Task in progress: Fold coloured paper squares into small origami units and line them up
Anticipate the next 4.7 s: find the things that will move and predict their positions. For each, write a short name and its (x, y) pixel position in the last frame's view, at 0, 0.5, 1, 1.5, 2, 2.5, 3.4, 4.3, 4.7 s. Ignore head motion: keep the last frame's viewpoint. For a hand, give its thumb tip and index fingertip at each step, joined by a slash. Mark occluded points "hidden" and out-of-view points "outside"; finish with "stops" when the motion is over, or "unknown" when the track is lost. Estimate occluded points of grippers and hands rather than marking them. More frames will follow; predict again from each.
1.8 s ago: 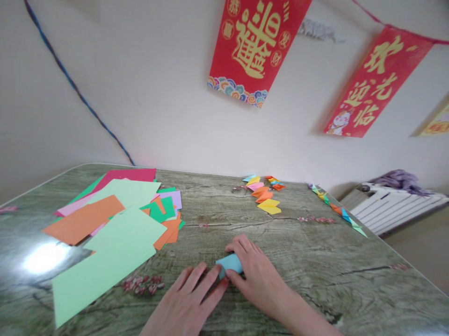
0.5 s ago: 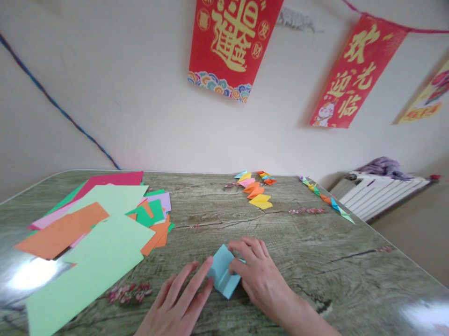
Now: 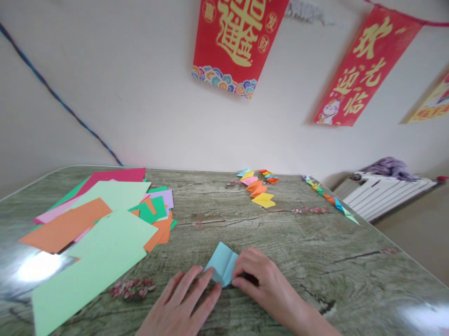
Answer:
left hand: (192, 307)/(220, 288) (202, 319)/(223, 287) outside/(225, 288) outside/(226, 288) outside/(226, 286) (210, 311)/(226, 286) (213, 299)/(218, 295) (212, 270)/(214, 280) (212, 268)/(215, 278)
right hand: (231, 279)/(234, 284) (236, 270)/(231, 268) (235, 269)/(231, 271) (236, 271)/(229, 269) (250, 279)/(230, 258) (238, 278)/(224, 266) (234, 289)/(229, 289) (239, 274)/(225, 277) (244, 277)/(229, 289)

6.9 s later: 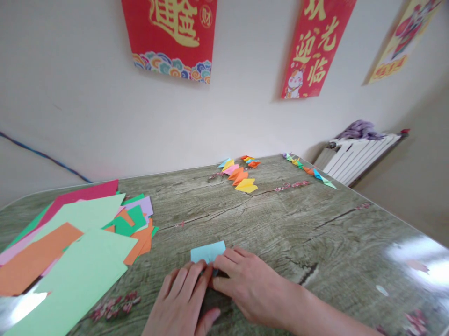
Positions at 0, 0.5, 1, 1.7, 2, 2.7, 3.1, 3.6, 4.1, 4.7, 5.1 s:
light blue origami paper: (208, 254) (209, 277) (213, 274) (211, 287) (208, 286) (209, 282) (210, 286) (196, 283) (209, 271) (208, 267) (210, 266)
left hand: (215, 306)/(211, 273) (211, 302)/(209, 274) (205, 287)/(211, 273) (200, 277)/(207, 267) (198, 275)/(207, 261) (197, 275)/(209, 255) (192, 287)/(208, 265) (199, 278)/(195, 279) (199, 284)/(204, 287) (197, 271)/(203, 269) (196, 272)/(207, 271)
right hand: (223, 294)/(214, 290) (227, 280)/(212, 271) (217, 289)/(213, 273) (215, 271)/(212, 273) (214, 272)/(208, 268) (223, 269)/(211, 259) (233, 265)/(213, 256) (212, 279)/(213, 278) (217, 277)/(221, 277) (219, 259)/(213, 260) (217, 259)/(215, 259)

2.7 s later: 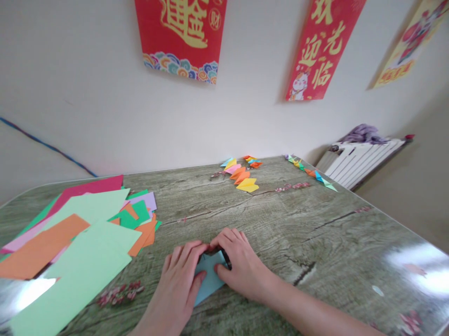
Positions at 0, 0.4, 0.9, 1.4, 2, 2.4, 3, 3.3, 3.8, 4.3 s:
light blue origami paper: (210, 275) (210, 278) (198, 275) (209, 265) (209, 260) (211, 260) (208, 261) (209, 258) (210, 261) (206, 261)
left hand: (198, 267)/(210, 250) (193, 279)/(209, 259) (200, 270)/(197, 271) (200, 277)/(204, 279) (198, 264)/(204, 262) (197, 265)/(208, 265) (200, 266)/(205, 265) (200, 266)/(205, 265) (189, 270)/(206, 263) (195, 266)/(202, 268)
right hand: (223, 264)/(211, 254) (233, 260)/(214, 251) (212, 272)/(213, 270) (217, 271)/(221, 271) (219, 254)/(214, 254) (217, 254)/(215, 254) (218, 252)/(213, 255) (214, 260)/(212, 255) (233, 256)/(210, 253) (213, 266)/(209, 261)

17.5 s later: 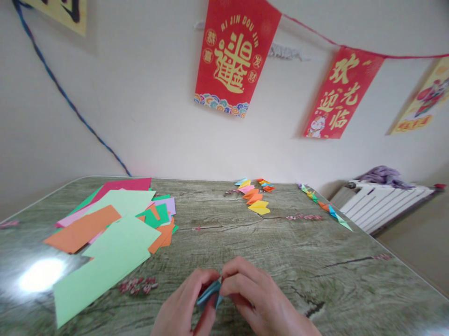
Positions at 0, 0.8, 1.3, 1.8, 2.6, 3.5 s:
light blue origami paper: (210, 291) (223, 295) (227, 297) (223, 281) stops
right hand: (234, 293)/(218, 305) (220, 287)/(235, 294) (221, 287)/(232, 295) (223, 279)/(233, 290) (239, 291)/(226, 285) (236, 274)/(230, 271)

